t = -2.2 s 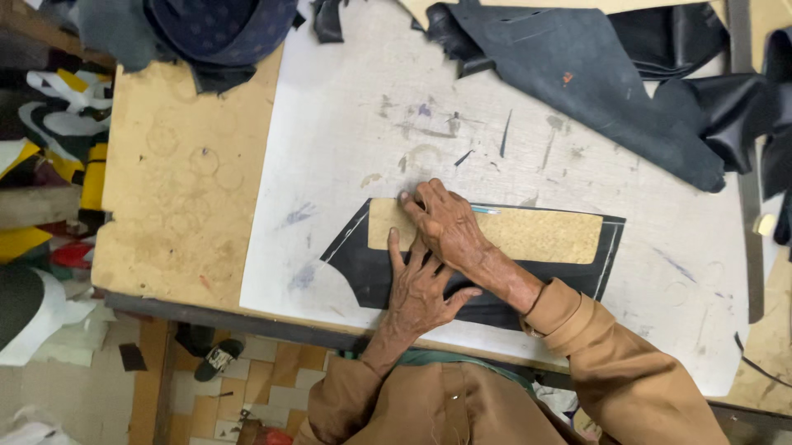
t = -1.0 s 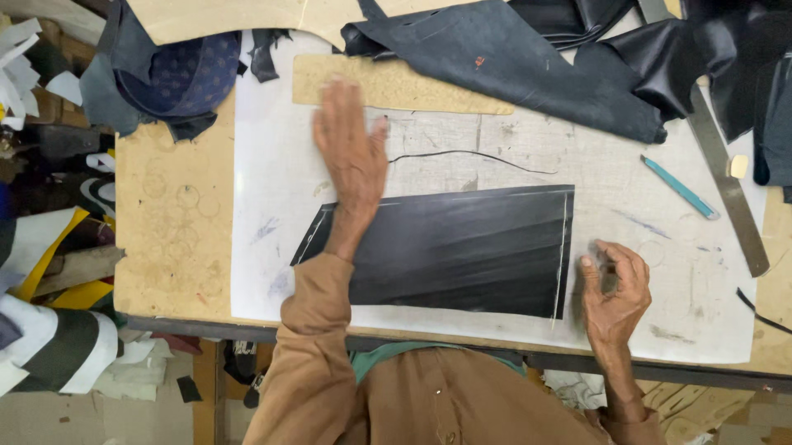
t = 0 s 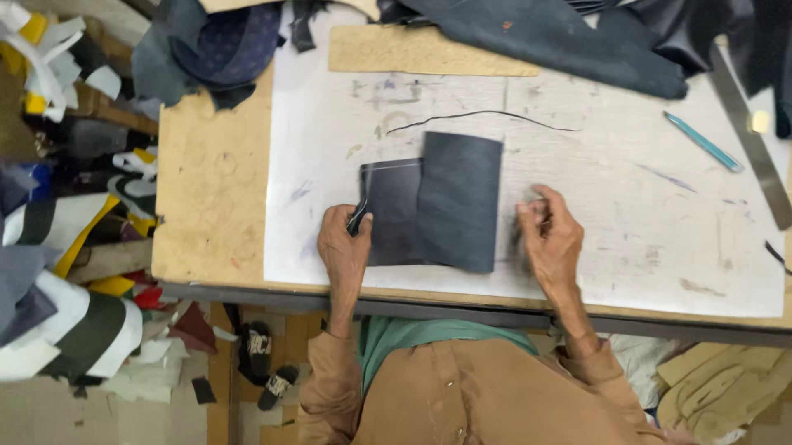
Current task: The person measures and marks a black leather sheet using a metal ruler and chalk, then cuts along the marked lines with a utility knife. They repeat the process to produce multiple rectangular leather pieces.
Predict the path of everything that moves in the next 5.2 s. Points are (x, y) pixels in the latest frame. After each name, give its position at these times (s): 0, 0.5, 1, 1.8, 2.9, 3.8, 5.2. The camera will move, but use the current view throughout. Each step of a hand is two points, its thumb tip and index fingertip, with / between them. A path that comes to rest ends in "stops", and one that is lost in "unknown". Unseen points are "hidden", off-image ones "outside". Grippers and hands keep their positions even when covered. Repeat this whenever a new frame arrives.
chalk-edged black leather panel: (433, 208) (586, 206) outside stops
large ragged black leather sheet: (557, 43) (557, 43) (562, 36) (544, 100) (493, 178) (474, 190) (476, 191)
left hand: (370, 216)/(360, 214) (526, 173)/(527, 164) outside (403, 112)/(398, 103) (400, 248)/(374, 206) (450, 217)/(447, 184) (660, 221)/(630, 167)
right hand: (514, 210)/(523, 196) (634, 216)/(656, 199) (724, 129)/(729, 112) (705, 79)/(721, 74) (617, 230)/(626, 223) (674, 293)/(668, 279) (666, 336)/(648, 314)

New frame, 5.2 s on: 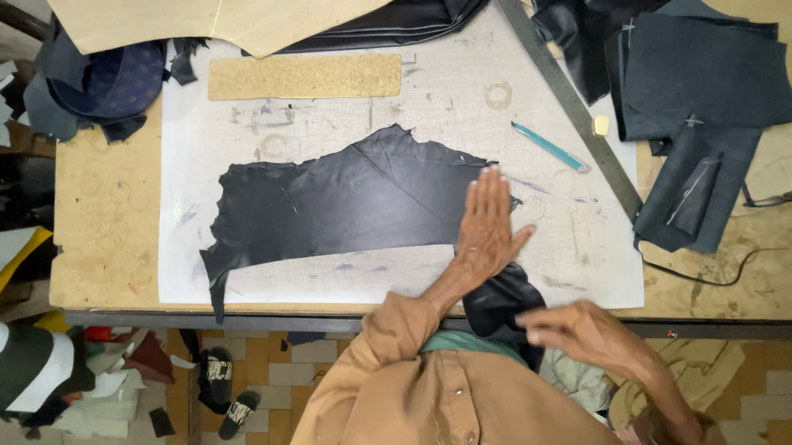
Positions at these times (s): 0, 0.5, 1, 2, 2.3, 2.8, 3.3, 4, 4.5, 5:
tan rectangular cardboard template: (304, 77) (304, 77) (304, 77) (304, 77) (304, 77) (304, 77) (304, 77) (310, 76) (345, 110) (405, 224)
teal utility knife: (551, 147) (551, 147) (551, 147) (551, 147) (551, 147) (551, 147) (551, 147) (535, 150) (599, 217) (511, 241)
left hand: (529, 223)/(498, 174) (466, 265)/(465, 224) (474, 281)/(478, 234) (311, 217)/(305, 187) (314, 218)/(301, 186) (305, 199)/(269, 176) (537, 198)/(522, 148) (267, 89)/(253, 33) (245, 142)/(259, 126) (335, 260)/(318, 228)
right hand: (542, 333)/(532, 313) (464, 180)/(487, 168) (461, 142)/(474, 147) (512, 180)/(523, 193) (507, 185)/(519, 195) (493, 192)/(515, 194) (486, 202)/(494, 196) (535, 153)/(542, 150) (600, 204)/(601, 197) (502, 252)/(510, 226)

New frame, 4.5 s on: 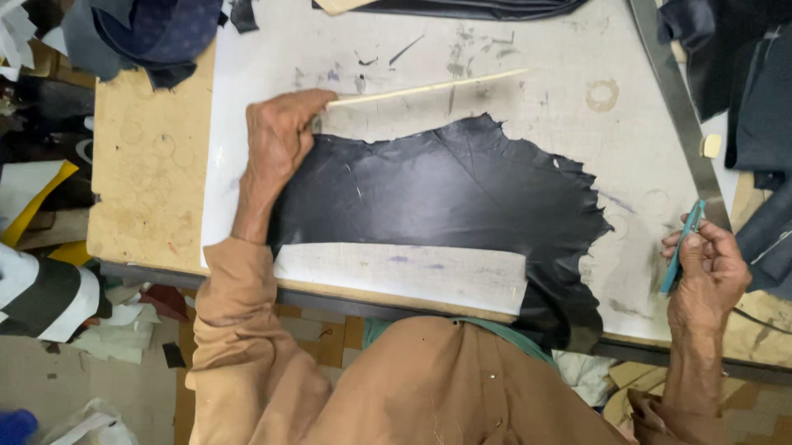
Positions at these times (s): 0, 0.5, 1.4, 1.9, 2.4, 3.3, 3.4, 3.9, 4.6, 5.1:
tan rectangular cardboard template: (423, 88) (462, 220) (467, 215) (468, 214) (471, 219) (470, 221) (466, 221) (447, 220) (461, 218) (456, 200)
teal utility knife: (682, 247) (579, 258) (599, 240) (599, 239) (551, 237) (502, 247) (503, 250) (618, 267) outside outside
black leather offcut: hidden hidden hidden hidden hidden hidden hidden (547, 304) (709, 310) outside
left hand: (313, 114)/(330, 97) (387, 250)/(375, 215) (351, 243)/(364, 211) (353, 243)/(372, 220) (385, 229)/(406, 215) (416, 215)/(440, 208) (437, 214)/(451, 207) (491, 216)/(527, 213) (475, 234)/(494, 201) (453, 213)/(442, 184)
right hand: (685, 232)/(686, 224) (564, 266)/(578, 240) (572, 247)/(581, 225) (573, 246)/(583, 225) (555, 243)/(547, 220) (517, 267)/(478, 239) (517, 263)/(480, 238) (649, 270)/(610, 245) (785, 307)/(791, 289) (729, 172)/(739, 150)

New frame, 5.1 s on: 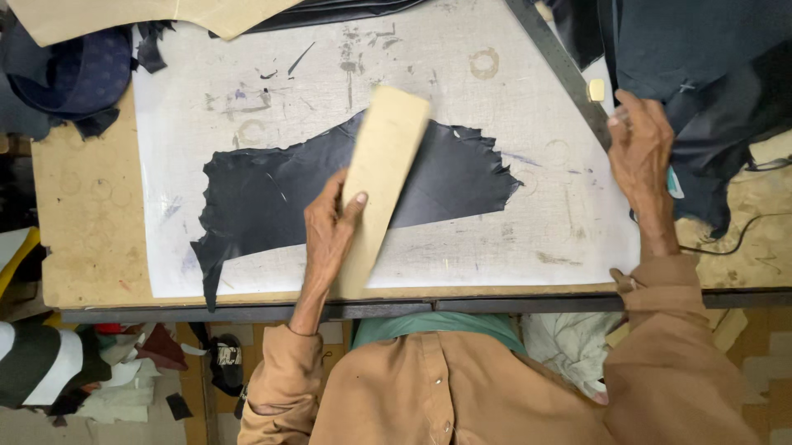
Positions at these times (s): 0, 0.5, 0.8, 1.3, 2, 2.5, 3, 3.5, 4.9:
tan rectangular cardboard template: (381, 188) (431, 177) (432, 178) (435, 178) (435, 176) (285, 216) (269, 210) (280, 206) (241, 203)
pale yellow tailor's chalk: (596, 89) (612, 82) (523, 136) (460, 139) (523, 230) (519, 244) (427, 255) (347, 215) (464, 276)
left hand: (373, 198)/(360, 174) (434, 173)/(425, 140) (441, 176)/(428, 140) (441, 176)/(430, 140) (440, 176)/(427, 139) (286, 220)/(262, 197) (268, 211)/(253, 182) (279, 204)/(267, 175) (233, 206)/(203, 174)
right hand: (614, 110)/(618, 88) (611, 74)/(615, 50) (528, 136)/(529, 117) (462, 140)/(464, 124) (527, 238)/(529, 216) (521, 253)/(525, 228) (424, 262)/(434, 246) (342, 222)/(347, 203) (477, 249)/(460, 254)

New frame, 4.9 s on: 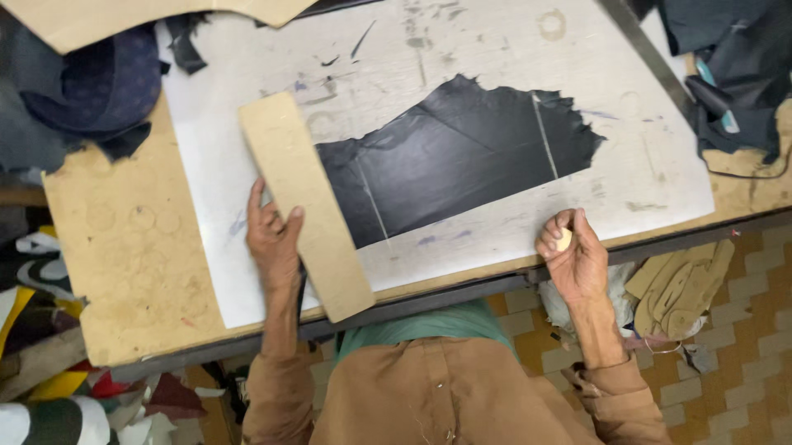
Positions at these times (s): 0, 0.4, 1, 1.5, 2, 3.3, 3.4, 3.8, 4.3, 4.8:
tan rectangular cardboard template: (307, 208) (236, 217) stops
pale yellow tailor's chalk: (563, 239) hidden hidden hidden hidden hidden hidden hidden hidden (653, 192)
long metal ruler: (643, 52) (624, 15) outside (533, 70) (534, 161) (551, 153) (551, 152) (549, 153) (563, 154) (485, 222)
left hand: (300, 211)/(259, 182) (227, 222)/(168, 192) (384, 244)/(348, 230) (369, 240)/(339, 235) (377, 229)/(359, 217) (372, 234)/(374, 220) (371, 233)/(374, 219) (372, 232)/(375, 219) (370, 233)/(372, 219) (421, 245)/(392, 229)
right hand: (578, 208)/(559, 218) (652, 83)/(668, 79) (667, 45)/(666, 42) (651, 78)/(657, 86) (616, 128)/(642, 115) (611, 134)/(635, 126) (610, 135)/(634, 126) (608, 134)/(632, 126) (624, 127)/(645, 122) (602, 192)/(610, 190)

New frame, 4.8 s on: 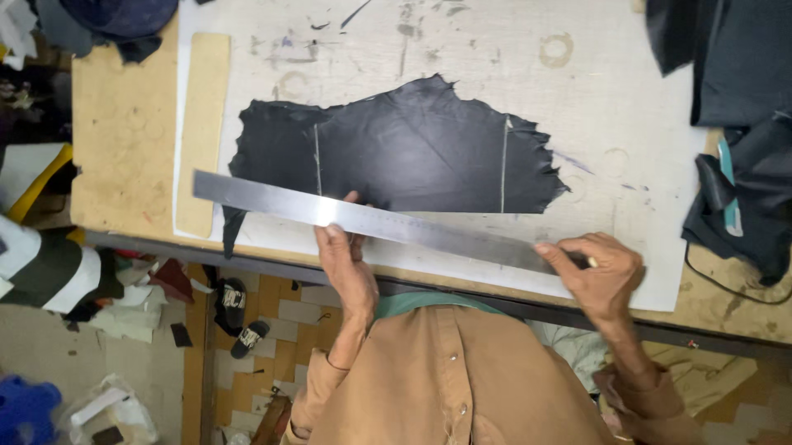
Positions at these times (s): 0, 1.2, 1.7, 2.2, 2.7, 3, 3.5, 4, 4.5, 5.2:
pale yellow tailor's chalk: (593, 262) (433, 182) (395, 148) (405, 147) (345, 119) (314, 124) (367, 110) (604, 119) (587, 137) (581, 136)
long metal ruler: (402, 227) (333, 273) (342, 270) (342, 268) (342, 270) (342, 271) (342, 275) (397, 284) (477, 284) (476, 283)
left hand: (331, 226)/(321, 203) (327, 276)/(337, 284) (333, 270)/(346, 281) (333, 268)/(346, 279) (334, 267)/(346, 278) (335, 268)/(348, 279) (334, 269)/(345, 281) (388, 281)/(397, 290) (471, 277)/(475, 288) (472, 266)/(477, 286)
right hand: (541, 243)/(554, 244) (431, 188)/(432, 168) (395, 154)/(393, 135) (404, 152)/(400, 134) (349, 123)/(341, 108) (321, 128)/(308, 118) (380, 116)/(367, 105) (602, 126)/(612, 107) (591, 146)/(594, 125) (584, 145)/(586, 124)

